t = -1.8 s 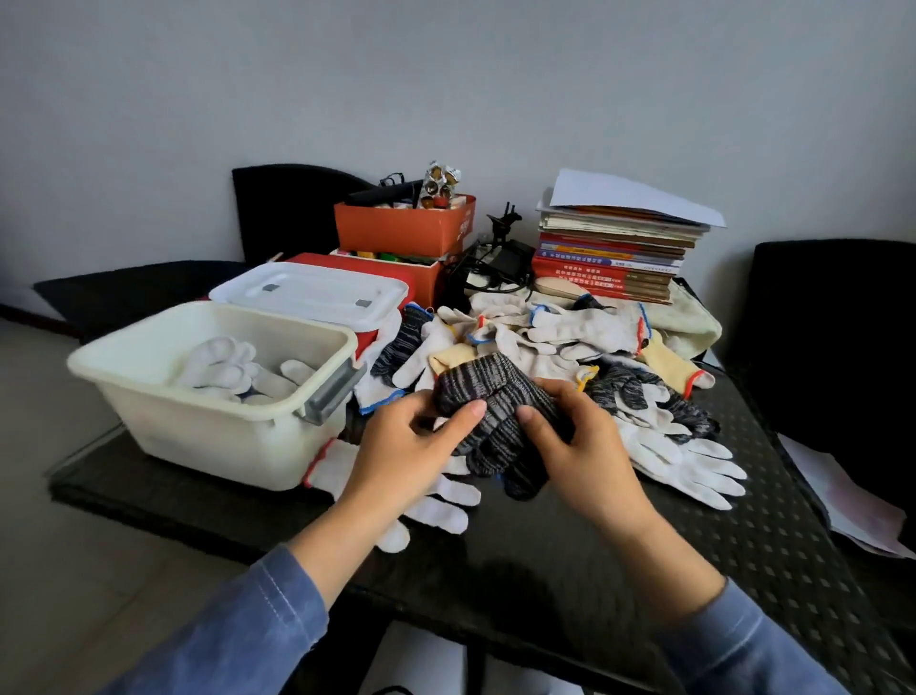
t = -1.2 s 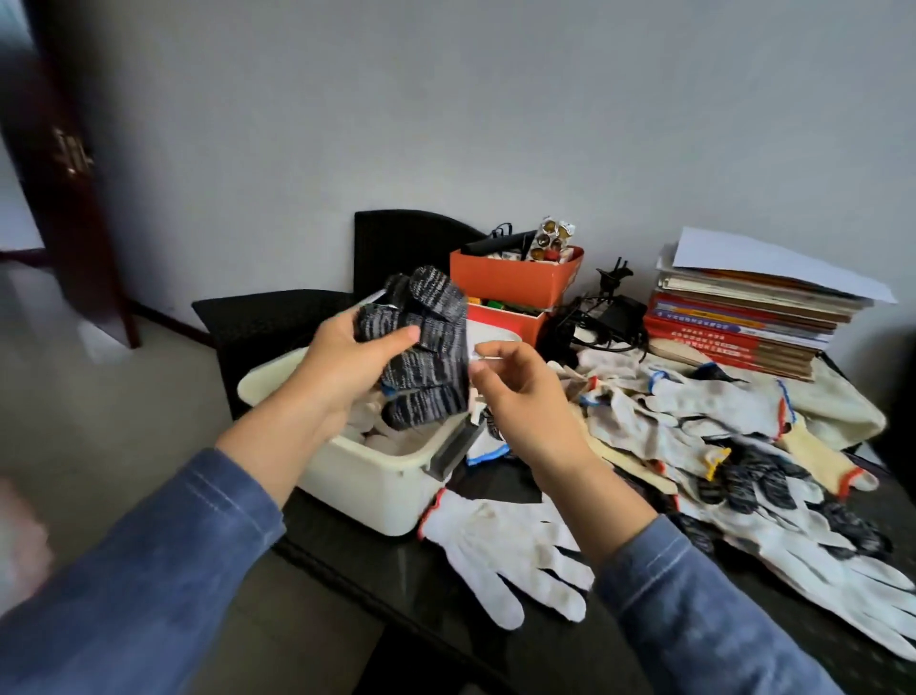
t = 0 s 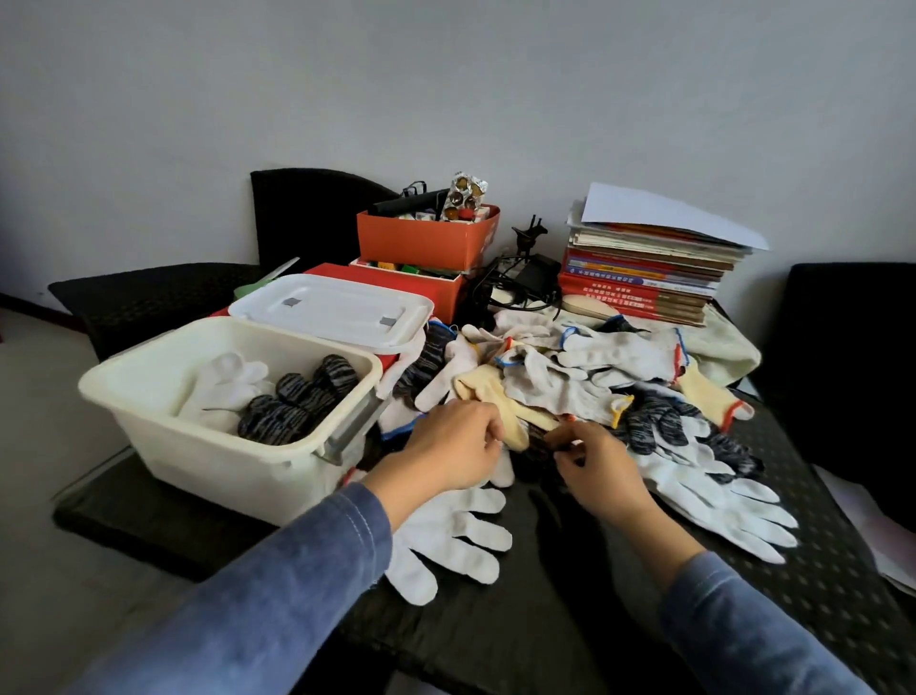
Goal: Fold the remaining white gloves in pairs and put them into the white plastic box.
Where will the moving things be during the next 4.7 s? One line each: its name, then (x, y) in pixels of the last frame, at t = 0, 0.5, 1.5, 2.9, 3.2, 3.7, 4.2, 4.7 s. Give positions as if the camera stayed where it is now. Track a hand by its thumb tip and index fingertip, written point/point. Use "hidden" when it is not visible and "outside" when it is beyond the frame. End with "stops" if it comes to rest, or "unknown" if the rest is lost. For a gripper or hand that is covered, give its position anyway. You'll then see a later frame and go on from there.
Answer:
white glove with blue cuff: (527, 375) (534, 371) (616, 538) (589, 592) stops
white glove with blue cuff: (661, 340) (661, 340) (661, 340) (661, 340) (649, 345) (647, 337) (650, 290) (664, 481)
left hand: (500, 439)/(506, 438) (514, 455)/(525, 445) (602, 490)/(581, 496) (553, 491)/(527, 516) (546, 436)/(546, 459) (577, 426)/(585, 439) (555, 388)/(563, 381) (620, 445)/(636, 440)
right hand: (563, 450)/(551, 431) (525, 382)/(548, 351) (598, 485)/(612, 484) (644, 372)/(642, 351) (668, 338)/(682, 342) (659, 314)/(661, 321) (691, 251)/(680, 263) (705, 390)/(655, 395)

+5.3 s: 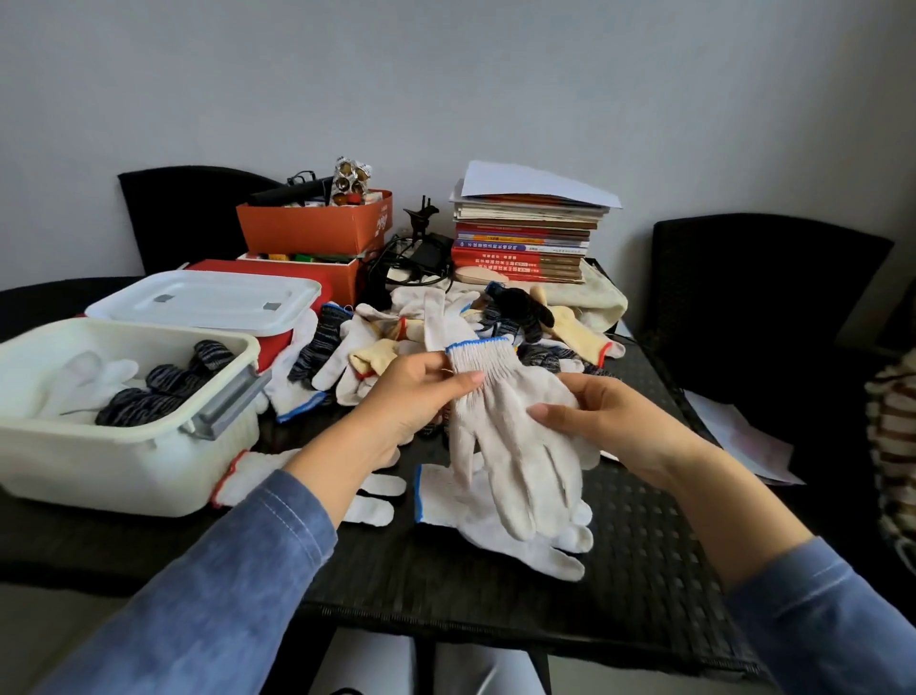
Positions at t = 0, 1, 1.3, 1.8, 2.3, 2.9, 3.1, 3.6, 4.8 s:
white glove with blue cuff: (487, 523) (487, 523) (487, 523) (498, 529) (473, 516) (474, 509) (470, 485) (451, 476) (185, 326)
white glove with blue cuff: (512, 430) (506, 487) (494, 500) (500, 505) (474, 496) (471, 499) (468, 476) (448, 467) (159, 311)
left hand: (483, 374)/(484, 368) (411, 457)/(472, 457) (395, 468)/(456, 479) (471, 484)/(457, 451) (457, 484)/(478, 475) (443, 526)/(461, 503) (454, 504)/(443, 496) (439, 473)/(441, 418) (169, 294)/(166, 291)
right hand: (529, 414)/(520, 406) (521, 460)/(508, 460) (508, 448)/(494, 438) (482, 451)/(479, 439) (511, 517)/(500, 515) (499, 504)/(455, 493) (504, 489)/(466, 478) (469, 479)/(477, 428) (208, 298)/(219, 309)

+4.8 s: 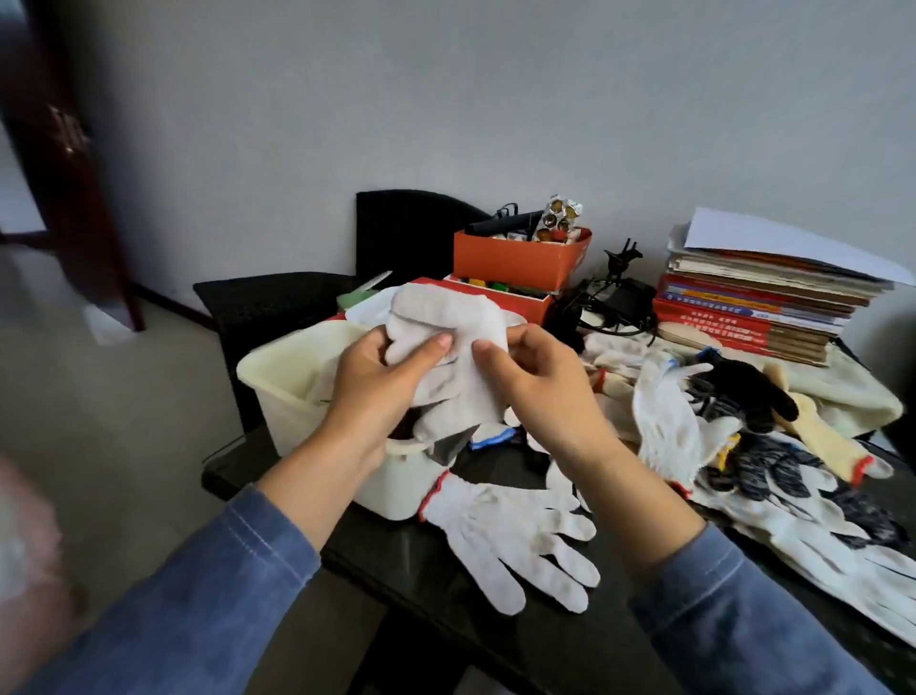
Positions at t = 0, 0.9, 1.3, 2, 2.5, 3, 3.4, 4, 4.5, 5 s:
white glove with blue cuff: (447, 358) (423, 400) (436, 399) (414, 401) stops
white glove with blue cuff: (444, 348) (426, 395) (438, 392) (418, 395) stops
white glove with red cuff: (504, 530) (504, 530) (505, 537) (728, 595) (750, 633) (750, 633) (750, 633) (750, 633) (753, 658) (736, 640)
white glove with red cuff: (670, 426) (670, 426) (670, 426) (670, 429) (656, 406) (720, 471) (724, 530) (703, 598) (696, 591) (673, 583)
left hand: (446, 330)/(438, 325) (416, 398)/(413, 406) (431, 360)/(435, 351) (654, 458)/(674, 416) (661, 429)/(662, 423) (696, 410)/(726, 402) (646, 508)/(702, 512) (695, 571)/(678, 536) (675, 566)/(660, 554) (672, 569)/(650, 534)
right hand: (477, 340)/(480, 350) (532, 435)/(521, 432) (499, 569)/(488, 526) (691, 643)/(673, 544) (694, 651)/(666, 557) (807, 480)/(732, 466) (823, 582)/(788, 558) (752, 579)/(739, 546) (732, 542)/(754, 548) (705, 657)/(704, 622)

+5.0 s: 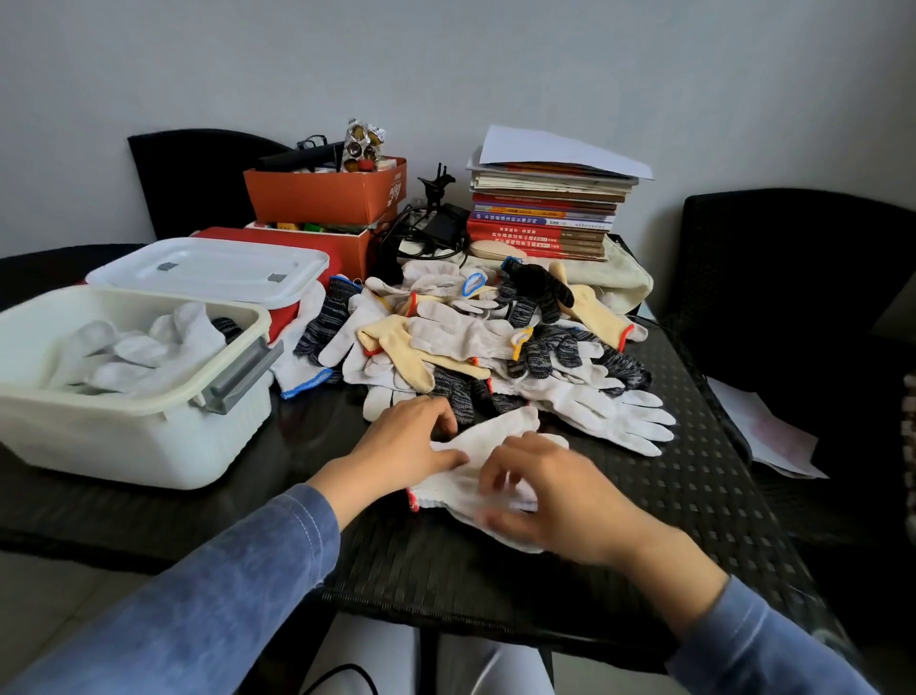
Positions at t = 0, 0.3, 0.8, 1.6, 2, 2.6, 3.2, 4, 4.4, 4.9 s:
white glove with red cuff: (479, 490) (479, 478) (471, 490) (474, 484) (466, 494) (410, 459) (79, 314) (164, 357) (102, 351) (102, 351)
white glove with red cuff: (479, 466) (482, 462) (476, 469) (477, 469) (469, 482) (416, 449) (87, 305) (167, 349) (104, 341) (104, 341)
left hand: (474, 454)/(455, 430) (456, 460)/(438, 428) (471, 514)/(484, 509) (465, 502)/(472, 469) (455, 476)/(442, 432) (376, 428)/(392, 406) outside (107, 320)/(128, 314) (315, 299)/(330, 302) (437, 404)/(448, 407)
right hand: (483, 514)/(487, 488) (532, 516)/(502, 506) (497, 473)/(474, 430) (504, 499)/(510, 500) (498, 482)/(498, 450) (425, 448)/(430, 410) (6, 257)/(62, 253) (150, 257)/(112, 242) (441, 321)/(423, 305) (502, 361)/(506, 353)

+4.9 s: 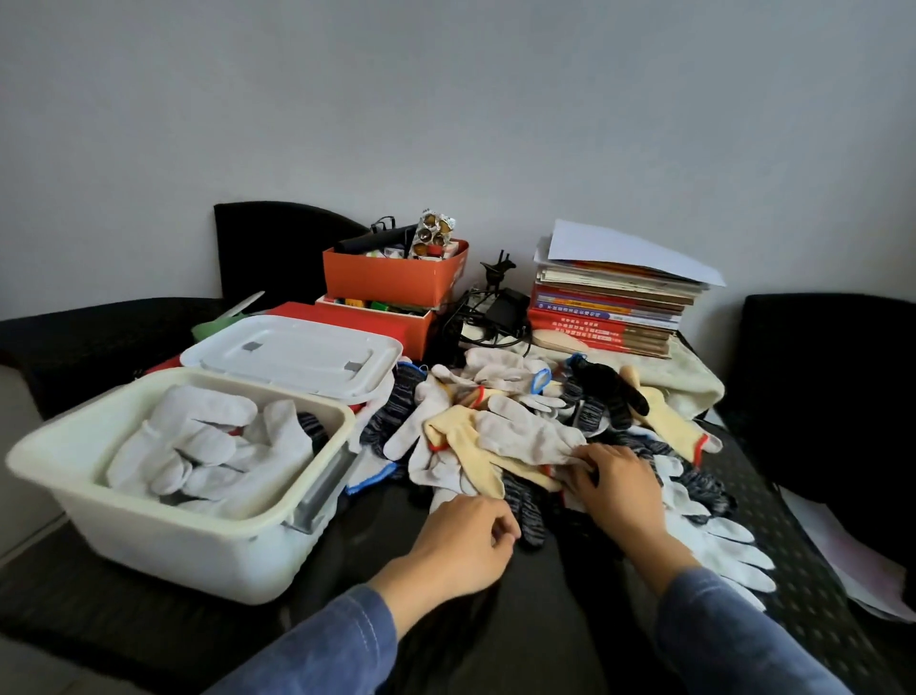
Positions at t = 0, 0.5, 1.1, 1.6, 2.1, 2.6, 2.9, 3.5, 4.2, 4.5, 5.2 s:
white glove with blue cuff: (515, 374) (514, 377) (516, 428) (549, 524) (528, 623) stops
white glove with blue cuff: hidden hidden (499, 374) (499, 374) (499, 374) (499, 374) (505, 374) (519, 404) (543, 469) (569, 526) (522, 571)
left hand: (514, 525)/(523, 527) (501, 482)/(512, 481) (497, 474)/(491, 431) (526, 502)/(532, 494) (505, 513)/(502, 513) (518, 421)/(523, 398) (513, 388)/(491, 359) (514, 456)/(505, 462) (493, 457)/(497, 442) (531, 501)/(532, 498) (508, 514)/(516, 514)
right hand: (573, 471)/(577, 462) (521, 402)/(520, 360) (558, 451)/(556, 452) (617, 484)/(615, 489) (666, 553)/(664, 544) (574, 434)/(563, 403) (551, 423)/(540, 395) (551, 427)/(551, 393) (567, 464)/(542, 469) (584, 537)/(571, 531) (570, 528)/(549, 523)

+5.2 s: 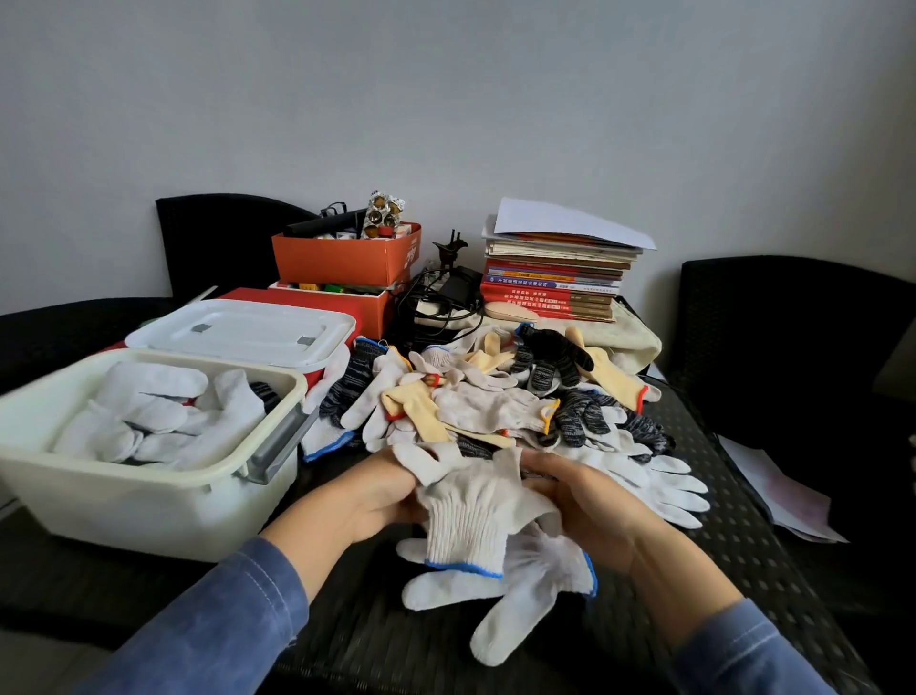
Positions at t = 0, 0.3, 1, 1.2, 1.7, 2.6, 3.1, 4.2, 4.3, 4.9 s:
white glove with blue cuff: (518, 585) (518, 585) (518, 585) (518, 585) (518, 585) (518, 585) (501, 572) (506, 546) (510, 542) (491, 538)
white glove with blue cuff: (472, 504) (452, 464) (470, 517) (473, 551) (493, 550) (496, 544) (500, 544) (505, 536) (508, 533) (486, 526)
left hand: (458, 456)/(466, 456) (445, 447)/(462, 434) (428, 436)/(467, 490) (473, 504)/(475, 514) (474, 513)/(462, 500) (496, 524)/(492, 502) (508, 654)/(514, 611) (504, 613)/(499, 584) (499, 594)/(502, 578) (441, 561)/(466, 538)
right hand: (513, 460)/(497, 461) (468, 550)/(465, 443) (500, 478)/(494, 473) (504, 518)/(490, 511) (527, 522)/(523, 517) (539, 543)/(534, 496) (521, 570)/(524, 557) (538, 601)/(518, 549) (558, 616)/(521, 549) (493, 509)/(495, 478)

